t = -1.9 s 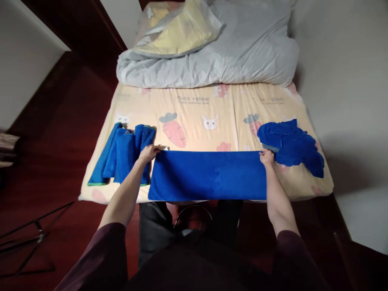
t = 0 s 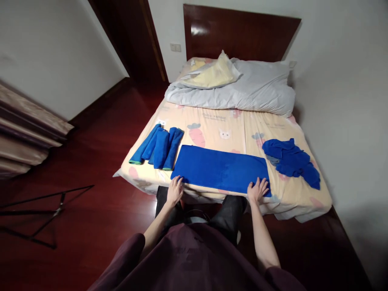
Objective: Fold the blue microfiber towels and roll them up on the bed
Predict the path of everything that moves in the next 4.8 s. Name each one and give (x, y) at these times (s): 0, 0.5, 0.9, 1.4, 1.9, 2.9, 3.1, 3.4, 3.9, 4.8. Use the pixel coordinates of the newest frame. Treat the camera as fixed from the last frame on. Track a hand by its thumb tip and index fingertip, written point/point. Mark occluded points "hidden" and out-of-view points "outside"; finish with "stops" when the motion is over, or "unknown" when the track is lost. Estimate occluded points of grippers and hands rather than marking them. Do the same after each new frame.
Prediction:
left hand: (181, 185)/(183, 176) (193, 164)/(191, 150) (191, 160)/(189, 153) (192, 174)/(190, 166) (173, 192)/(174, 181) (171, 198)/(174, 193) (171, 198)/(174, 193) (171, 199)/(174, 193) (172, 199)/(175, 194) (224, 159)/(226, 156)
right hand: (251, 184)/(257, 177) (235, 179)/(240, 172) (235, 179)/(239, 173) (235, 179)/(240, 173) (255, 190)/(258, 185) (214, 200)/(217, 193) (215, 198)/(218, 191) (217, 197)/(219, 190) (220, 190)/(217, 190) (218, 192)/(218, 190)

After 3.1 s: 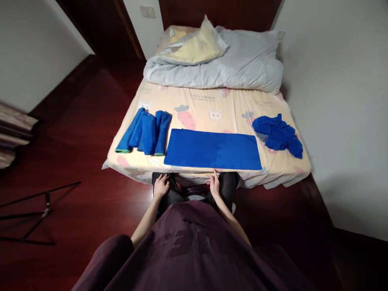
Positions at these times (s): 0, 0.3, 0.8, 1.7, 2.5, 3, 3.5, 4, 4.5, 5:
blue microfiber towel: (213, 150) (213, 150) (214, 150) (214, 151) (213, 151) (215, 150) (221, 147) (239, 121) (223, 133) (214, 144)
left hand: (168, 182)/(170, 177) (168, 182)/(170, 177) (169, 182)/(171, 178) (217, 139)/(219, 136) (218, 131)/(218, 130) (218, 127)/(219, 126) (220, 115)/(222, 115) (207, 82)/(207, 79) (177, 92)/(175, 91) (165, 113)/(166, 109)
right hand: (211, 175)/(213, 169) (213, 174)/(214, 169) (215, 168)/(213, 168) (214, 171)/(213, 168) (214, 171)/(213, 169) (215, 173)/(214, 170) (232, 167)/(230, 170) (278, 125)/(280, 123) (267, 126)/(273, 121) (258, 134)/(262, 126)

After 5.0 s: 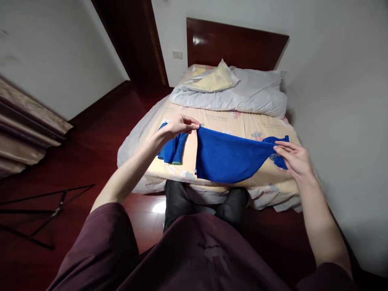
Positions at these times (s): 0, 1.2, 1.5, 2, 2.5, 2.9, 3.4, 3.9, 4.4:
blue microfiber towel: (230, 155) (216, 158) (216, 158) (214, 164) (214, 163) (213, 164) (213, 164) (213, 165) (213, 156)
left hand: (197, 127)/(197, 124) (197, 172)/(195, 169) (195, 172)/(192, 169) (191, 180)/(188, 177) (198, 155)/(195, 154) (199, 145)/(198, 147) (200, 143)/(199, 144) (202, 146)/(202, 144) (206, 141)/(208, 137)
right hand: (273, 148)/(275, 142) (231, 175)/(234, 176) (234, 176)/(238, 177) (233, 185)/(238, 185) (230, 163)/(232, 163) (227, 149)/(229, 151) (230, 145)/(231, 148) (227, 149)/(230, 150) (221, 142)/(221, 139)

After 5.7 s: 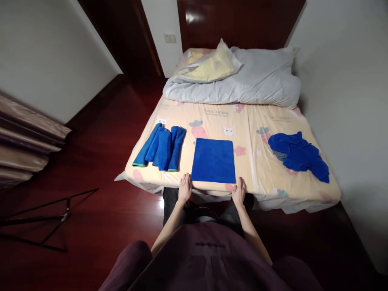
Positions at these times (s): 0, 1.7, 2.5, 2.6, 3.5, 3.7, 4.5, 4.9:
blue microfiber towel: (214, 160) hidden (212, 173) (211, 173) (213, 169) stops

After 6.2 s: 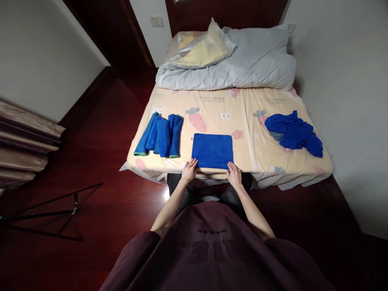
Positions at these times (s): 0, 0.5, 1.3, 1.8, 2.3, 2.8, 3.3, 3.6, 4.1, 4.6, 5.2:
left hand: (196, 169)/(199, 161) (192, 164)/(195, 158) (193, 161)/(193, 158) (192, 158)/(191, 158) (191, 158)/(191, 158) (191, 158)/(190, 160) (191, 159)/(190, 162) (191, 159)/(190, 161) (192, 159)/(190, 161) (200, 163)/(203, 157) (195, 159)/(198, 153)
right hand: (228, 170)/(225, 163) (232, 165)/(229, 160) (234, 166)/(230, 161) (230, 160)/(234, 164) (230, 159)/(235, 165) (230, 160)/(233, 166) (231, 161)/(231, 165) (231, 160)/(231, 164) (231, 159)/(233, 165) (229, 162)/(227, 157) (230, 163)/(226, 155)

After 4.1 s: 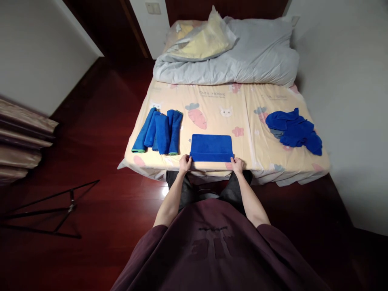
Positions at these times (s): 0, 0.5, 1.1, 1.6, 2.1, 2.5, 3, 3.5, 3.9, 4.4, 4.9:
left hand: (192, 157)/(190, 158) (201, 161)/(203, 155) (195, 157)/(198, 151) (191, 161)/(196, 156) (194, 156)/(193, 155) (191, 156)/(191, 157) stops
right hand: (231, 156)/(233, 163) (229, 160)/(227, 155) (230, 161)/(227, 152) (233, 162)/(227, 157) (229, 158)/(230, 156) stops

